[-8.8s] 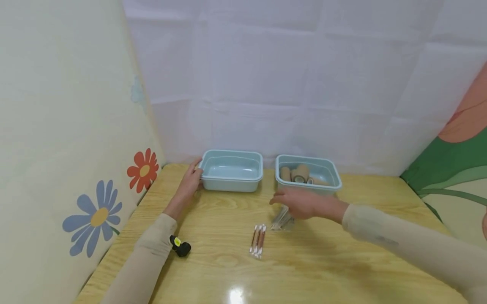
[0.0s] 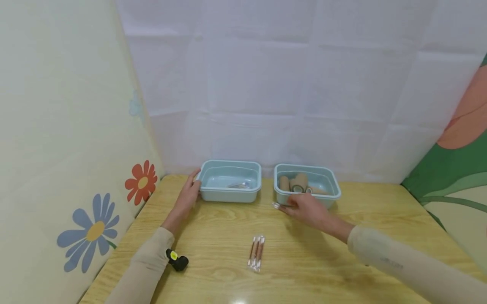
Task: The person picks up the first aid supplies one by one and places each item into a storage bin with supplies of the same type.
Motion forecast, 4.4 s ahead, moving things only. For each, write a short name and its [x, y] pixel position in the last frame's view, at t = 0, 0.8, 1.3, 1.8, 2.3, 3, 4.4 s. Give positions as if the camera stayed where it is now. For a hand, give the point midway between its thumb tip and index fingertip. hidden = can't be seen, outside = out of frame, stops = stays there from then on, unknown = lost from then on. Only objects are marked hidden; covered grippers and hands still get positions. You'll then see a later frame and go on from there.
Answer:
small packet of brown iodine swabs: [282, 209] [284, 209] [283, 210] [283, 211] [283, 213] [276, 209] [245, 176]
right hand: [270, 208] [276, 215] [275, 215] [273, 214] [275, 216] [268, 211] [238, 178]

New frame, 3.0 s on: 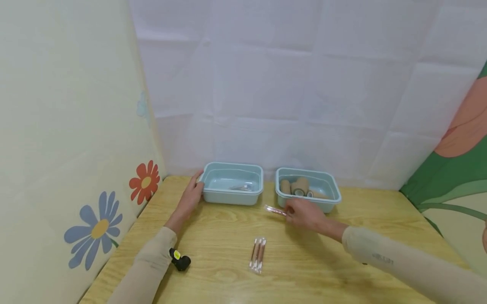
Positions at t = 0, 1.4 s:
small packet of brown iodine swabs: [278, 211] [248, 178]
right hand: [270, 213] [241, 180]

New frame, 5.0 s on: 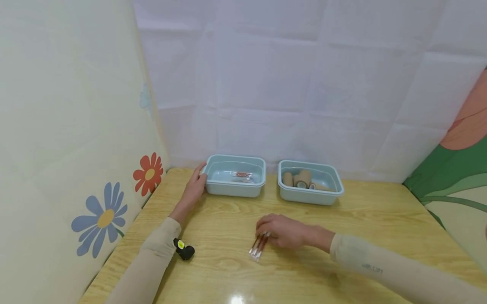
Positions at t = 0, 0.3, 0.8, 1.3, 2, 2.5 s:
packet of three brown iodine swabs: [260, 244] [257, 244] [253, 240] [254, 238] [256, 229] [258, 206]
right hand: [247, 236] [247, 236] [246, 237] [247, 234] [249, 226] [250, 205]

